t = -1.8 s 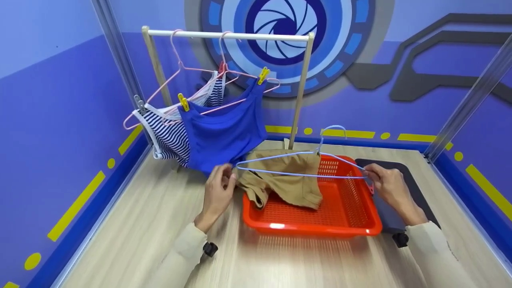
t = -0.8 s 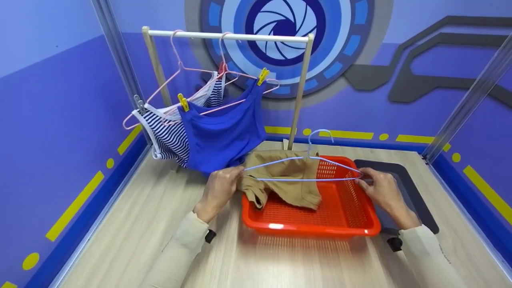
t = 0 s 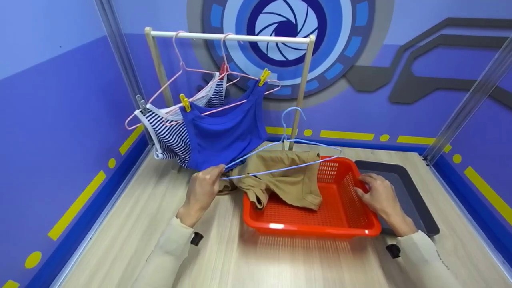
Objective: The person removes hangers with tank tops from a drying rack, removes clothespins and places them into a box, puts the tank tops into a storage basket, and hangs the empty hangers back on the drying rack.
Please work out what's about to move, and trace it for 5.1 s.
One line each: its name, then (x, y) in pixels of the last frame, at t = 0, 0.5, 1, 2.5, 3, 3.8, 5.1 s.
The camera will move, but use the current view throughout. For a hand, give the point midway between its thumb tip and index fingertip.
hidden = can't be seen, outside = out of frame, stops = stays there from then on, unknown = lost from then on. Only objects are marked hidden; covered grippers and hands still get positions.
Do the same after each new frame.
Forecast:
light blue wire hanger: (281, 153) (270, 142) (252, 121) (252, 77) (265, 77) (271, 88) (273, 86)
left hand: (227, 171) (213, 166) (197, 156) (200, 112) (217, 108) (225, 116) (257, 181)

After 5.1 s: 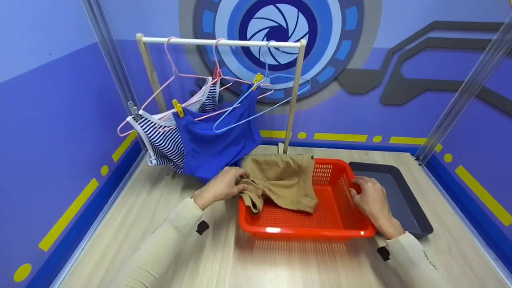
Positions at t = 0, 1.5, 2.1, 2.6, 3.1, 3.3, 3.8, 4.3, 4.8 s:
left hand: (252, 185) (245, 168) (240, 177) (247, 162) (276, 176) (277, 184) (251, 163) (246, 170) (248, 152)

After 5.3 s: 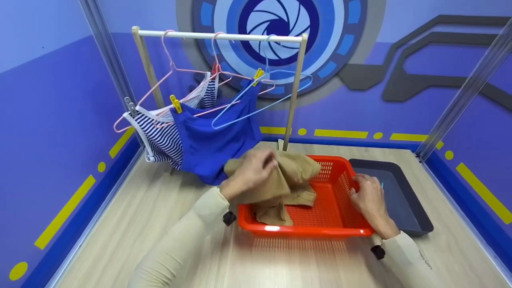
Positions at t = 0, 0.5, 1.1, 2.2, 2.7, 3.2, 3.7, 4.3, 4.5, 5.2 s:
khaki tank top: (278, 182) (275, 187) (273, 186) (279, 179) (287, 196) stops
left hand: (278, 166) (274, 179) (257, 173) (290, 152) (294, 171) (286, 160) (258, 143) (182, 117) (173, 115) (185, 116)

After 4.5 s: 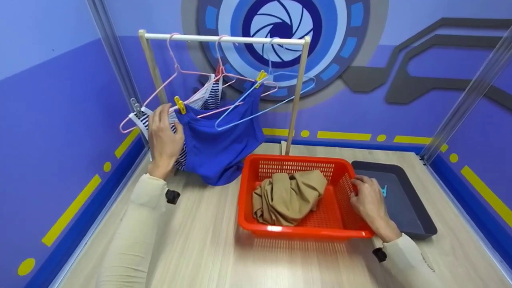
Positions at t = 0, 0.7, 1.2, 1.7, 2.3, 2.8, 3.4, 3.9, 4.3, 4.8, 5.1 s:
blue tank top: (221, 140) (223, 141) (220, 143) (214, 137) (208, 134) (205, 139) (201, 151) (209, 163) (213, 177) (237, 192) (252, 187)
pink wire hanger: (223, 87) (224, 87) (223, 87) (212, 74) (204, 69) (199, 74) (199, 87) (213, 98) (232, 119) (269, 140) (285, 131)
yellow clothespin: (261, 78) (258, 76) (255, 77) (245, 61) (243, 56) (243, 57) (253, 69) (276, 85) (300, 111) (330, 137) (341, 128)
yellow clothespin: (180, 105) (186, 108) (185, 109) (175, 102) (161, 99) (149, 106) (137, 121) (139, 131) (148, 144) (186, 152) (209, 145)
left hand: (178, 116) (189, 117) (187, 119) (177, 113) (163, 110) (151, 117) (140, 130) (143, 140) (152, 152) (186, 160) (209, 152)

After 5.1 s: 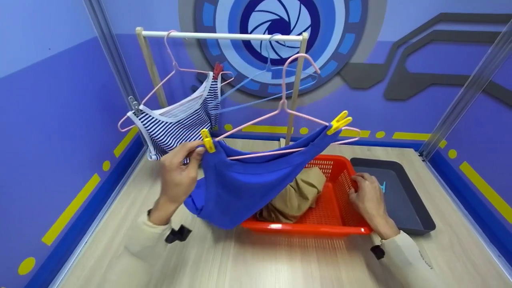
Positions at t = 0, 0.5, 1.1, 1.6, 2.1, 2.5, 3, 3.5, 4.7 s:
blue tank top: (250, 182) (268, 174) (269, 189) (267, 192) (267, 196) stops
pink wire hanger: (283, 126) (308, 115) (314, 142) (313, 151) (307, 159) stops
yellow clothespin: (339, 122) (360, 109) (350, 145) (348, 155) (346, 158) (348, 159) (347, 160) (347, 161) (384, 188)
yellow clothespin: (208, 141) (241, 131) (260, 149) (261, 157) (257, 169) stops
left hand: (208, 148) (240, 140) (258, 157) (260, 164) (256, 176) stops
right hand: (355, 186) (355, 186) (355, 186) (355, 186) (354, 185) (363, 166) (352, 159) (353, 161) (384, 189)

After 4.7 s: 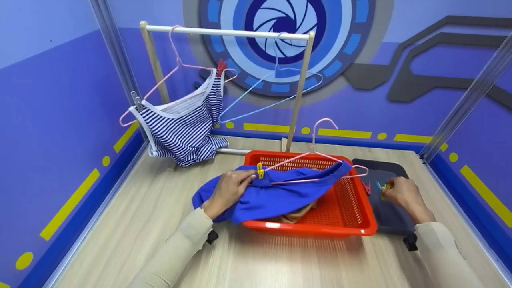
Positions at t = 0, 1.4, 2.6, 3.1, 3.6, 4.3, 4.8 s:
yellow clothespin: (386, 190) (380, 203) stops
yellow clothespin: (260, 170) (260, 171) (261, 171) (261, 171) (261, 172) (283, 148) (340, 148)
right hand: (385, 191) (375, 173) (267, 172) (262, 173) (263, 172) (283, 153) (341, 151)

